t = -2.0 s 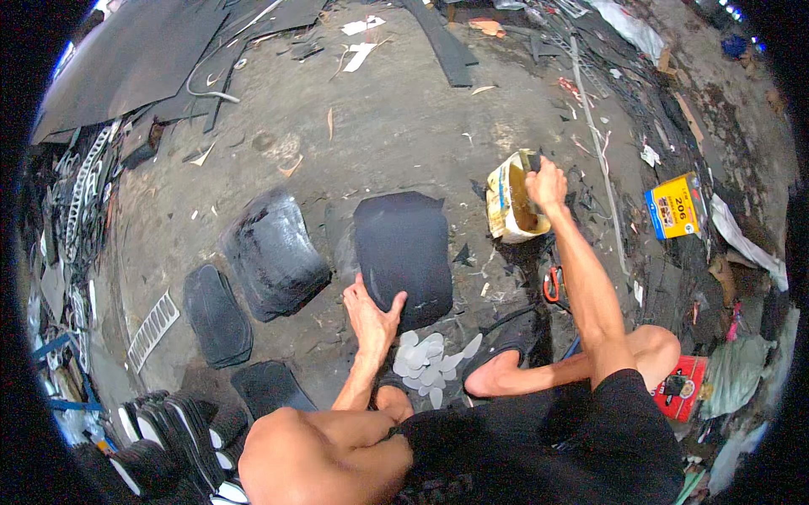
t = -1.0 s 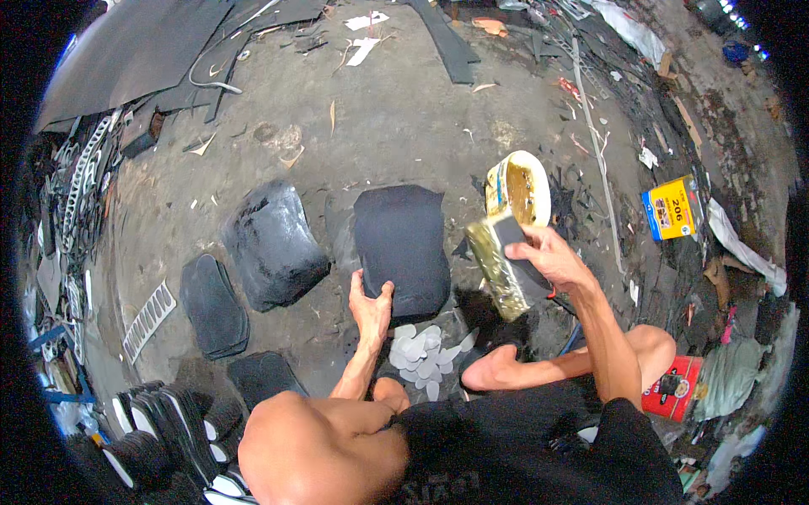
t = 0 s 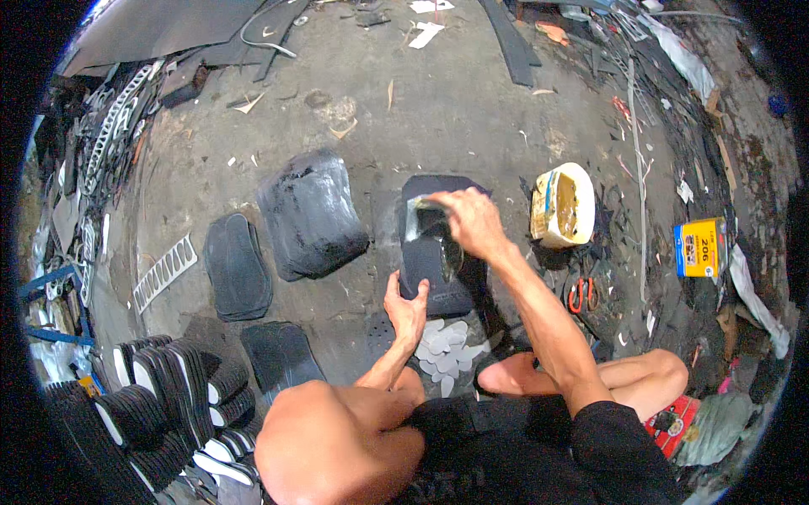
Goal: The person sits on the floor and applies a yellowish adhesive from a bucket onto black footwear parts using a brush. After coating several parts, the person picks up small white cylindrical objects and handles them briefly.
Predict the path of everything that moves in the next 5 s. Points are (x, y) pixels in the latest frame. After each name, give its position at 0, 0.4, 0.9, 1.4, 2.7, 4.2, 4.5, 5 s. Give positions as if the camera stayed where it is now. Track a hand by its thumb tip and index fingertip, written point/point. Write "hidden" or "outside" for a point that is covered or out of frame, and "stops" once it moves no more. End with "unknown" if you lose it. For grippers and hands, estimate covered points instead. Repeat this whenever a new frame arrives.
flat glue brush with black grip: (430, 206) (437, 212) (449, 197) (446, 214) (563, 219) (412, 199) (414, 208) (427, 214)
black rubber sheet piece: (439, 244) (441, 247) (440, 241) (437, 245) (461, 232) (315, 217) stops
black rubber sheet piece: hidden hidden hidden hidden (420, 212) (446, 248) stops
left hand: (424, 283)/(406, 270) (433, 307)/(409, 284) (423, 271)/(404, 252) (419, 284)/(412, 280) (431, 245)/(421, 229) (423, 275)/(413, 251) (420, 271)/(401, 255) (429, 301)/(403, 282)
right hand: (449, 215)/(428, 201) (457, 212)/(432, 205) (463, 198)/(445, 181) (463, 220)/(456, 201) (563, 216)/(576, 188) (422, 207)/(416, 192) (436, 217)/(421, 199) (449, 213)/(425, 208)

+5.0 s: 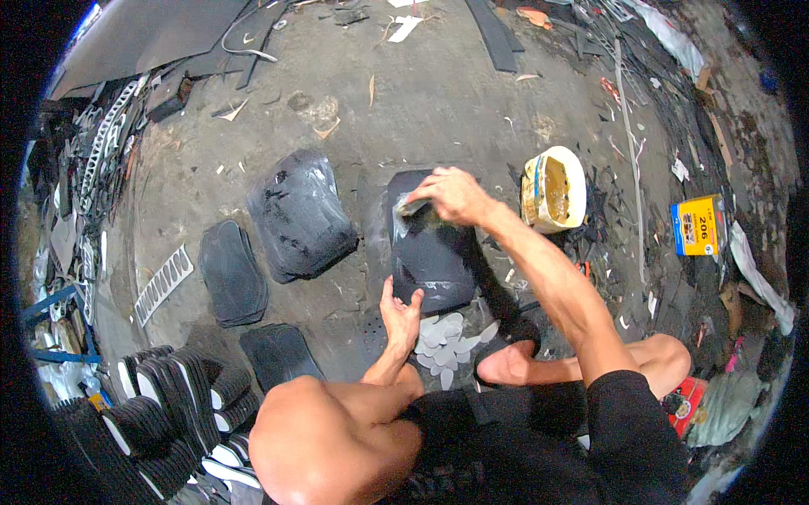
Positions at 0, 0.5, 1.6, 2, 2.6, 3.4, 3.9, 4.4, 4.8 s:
flat glue brush with black grip: (415, 206) (438, 189) (431, 192) (461, 262) (570, 234) (564, 177) (570, 187) (567, 185) (549, 252)
black rubber sheet piece: (432, 240) (433, 233) (441, 234) (442, 226) (441, 215) (305, 216) stops
black rubber sheet piece: hidden hidden hidden hidden (439, 258) (439, 232) (429, 236) stops
left hand: (422, 293)/(396, 276) (412, 259)/(390, 240) (423, 269)/(408, 256) (411, 249)/(390, 233) (400, 245)/(394, 229) (466, 264)/(447, 222) (411, 281)/(414, 245) (425, 265)/(412, 246) (432, 261)/(415, 262)
right hand: (437, 204)/(412, 201) (456, 186)/(441, 174) (447, 195)/(434, 180) (476, 277)/(468, 252) (579, 243)/(582, 227) (564, 178)/(570, 165) (568, 179)/(574, 166) (569, 175)/(580, 167) (553, 240)/(542, 227)

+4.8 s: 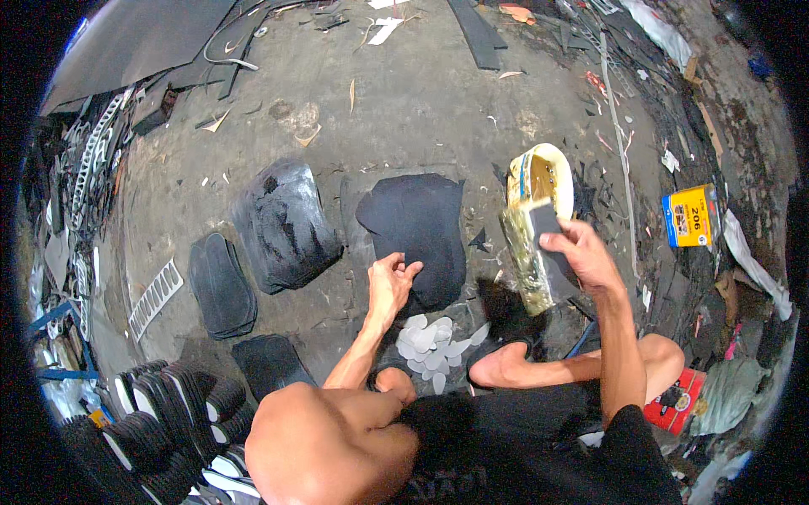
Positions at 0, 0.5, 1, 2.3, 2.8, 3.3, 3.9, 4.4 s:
flat glue brush with black grip: (538, 252) (433, 226) (414, 224) (515, 222) (532, 236) (525, 236) (573, 170) (553, 175)
black rubber sheet piece: (415, 239) (420, 235) (415, 237) (424, 239) (421, 234) (313, 206) (290, 224) (290, 224)
left hand: (420, 264)/(403, 266) (435, 303)/(431, 275) (437, 310)/(428, 276) (430, 275)/(398, 246) (430, 265)/(424, 255) (317, 226)/(301, 211) (433, 244)/(393, 209) (424, 271)/(421, 227)
right hand: (543, 240)/(531, 227) (433, 216)/(446, 203) (434, 225)/(412, 234) (527, 227)/(533, 203) (541, 247)/(542, 227) (532, 247)/(537, 226) (571, 176)/(582, 160) (552, 171)/(561, 158)

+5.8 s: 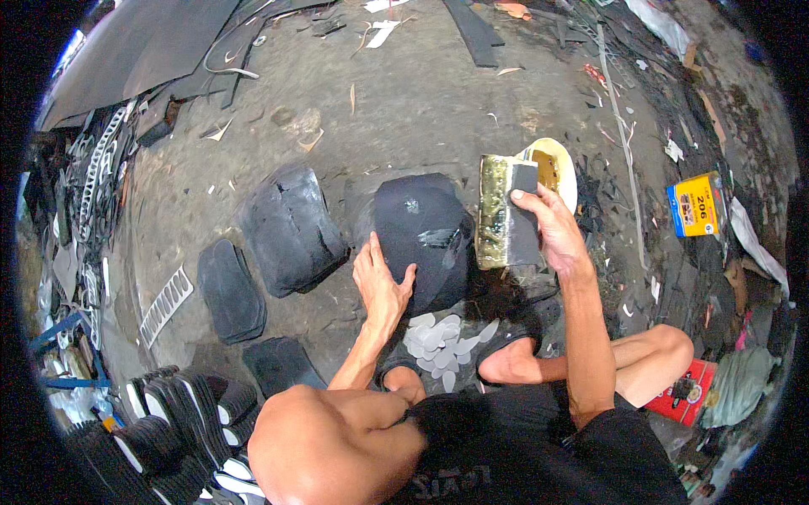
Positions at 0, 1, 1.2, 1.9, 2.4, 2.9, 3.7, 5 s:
flat glue brush with black grip: (508, 212) (444, 224) (441, 223) (423, 192) (431, 189) (435, 284) (491, 260) (569, 156)
black rubber sheet piece: (421, 240) (422, 242) (419, 245) (423, 242) (427, 241) (422, 242) (433, 239) (293, 229)
left hand: (408, 268)/(380, 237) (431, 303)/(421, 271) (432, 314)/(427, 281) (433, 314)/(428, 276) (439, 302)/(432, 268) (386, 276)/(384, 260) (431, 273)/(423, 260) (399, 263)/(363, 245)
right hand: (517, 192)/(507, 183) (444, 214)/(457, 201) (441, 210)/(456, 192) (445, 194)/(424, 190) (440, 195)/(430, 179) (455, 289)/(448, 270) (499, 269)/(506, 248) (562, 164)/(568, 148)

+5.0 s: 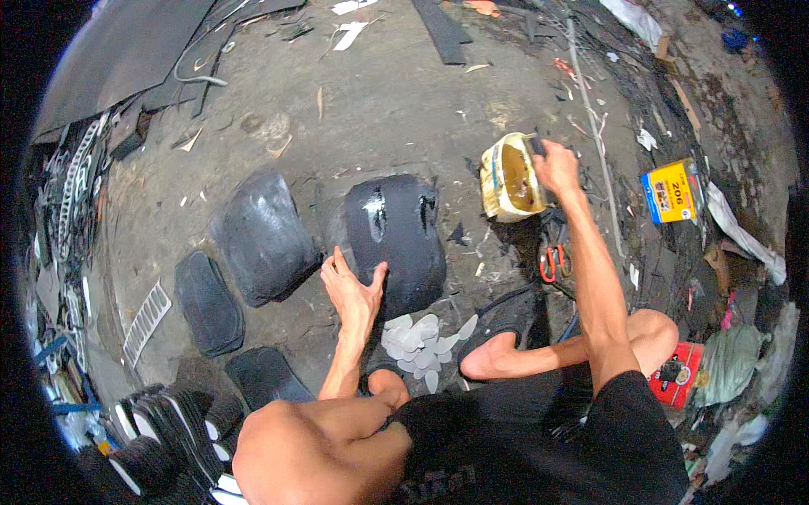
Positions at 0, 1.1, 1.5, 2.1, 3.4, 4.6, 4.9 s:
flat glue brush with black grip: (537, 151) (410, 247) (347, 244) (383, 225) (352, 262) (546, 213) (544, 193)
black rubber sheet piece: (394, 244) (390, 244) (389, 244) (393, 246) (391, 238) (404, 223) (282, 227)
left hand: (371, 268)/(333, 251) (390, 283)/(366, 266) (391, 283)/(373, 270) (396, 299)/(386, 293) (379, 279)/(365, 275) (388, 249)/(382, 231) (273, 258)/(260, 251)
right hand: (530, 160)/(536, 144) (413, 235)/(423, 216) (365, 241)/(347, 234) (400, 220)/(378, 221) (369, 245)/(346, 240) (556, 222)/(556, 202) (558, 203)/(563, 180)

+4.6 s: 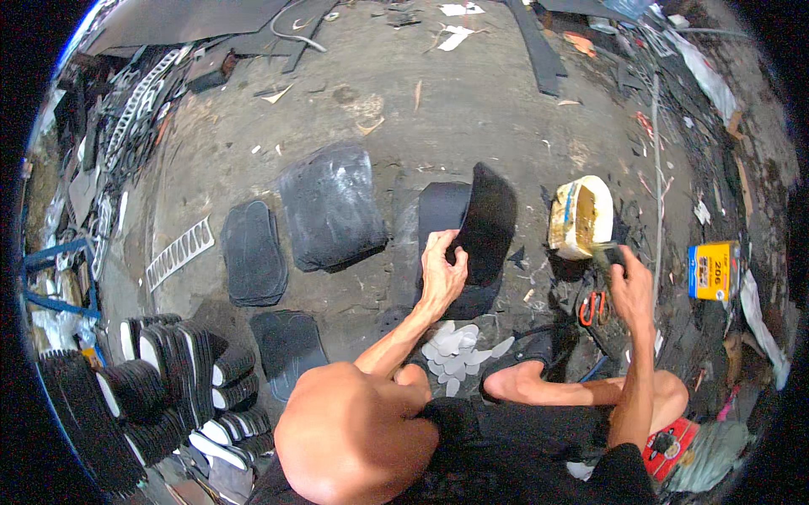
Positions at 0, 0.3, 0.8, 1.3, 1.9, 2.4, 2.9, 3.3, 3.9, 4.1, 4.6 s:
flat glue brush with black grip: (609, 258) (613, 239) (592, 202) (579, 282) (491, 248) (450, 215) (478, 230) (472, 197) (465, 216) (424, 247) (434, 291)
black rubber sheet piece: (485, 230) (364, 198) (342, 205) stops
black rubber sheet piece: (445, 221) (445, 221) (487, 240) (480, 248) (465, 249) (463, 253) (468, 256) (472, 237) stops
left hand: (459, 249)/(458, 231) (343, 226)/(329, 215) (446, 251)/(414, 222) (442, 277)/(420, 250) (441, 281)/(422, 267) (442, 275)/(422, 266) (446, 296)/(427, 279) (437, 260)/(422, 247) (442, 278)/(431, 270) (443, 272)/(434, 271) (402, 272)/(404, 256)
right hand: (616, 269)/(620, 250) (624, 251)/(633, 231) (594, 206)/(601, 192) (593, 267)/(592, 255) (490, 243)/(500, 226) (465, 231)/(448, 215) (499, 240)/(478, 226) (490, 204)/(476, 190) (479, 223)/(467, 207) (451, 232)/(431, 222) (451, 299)/(436, 277)

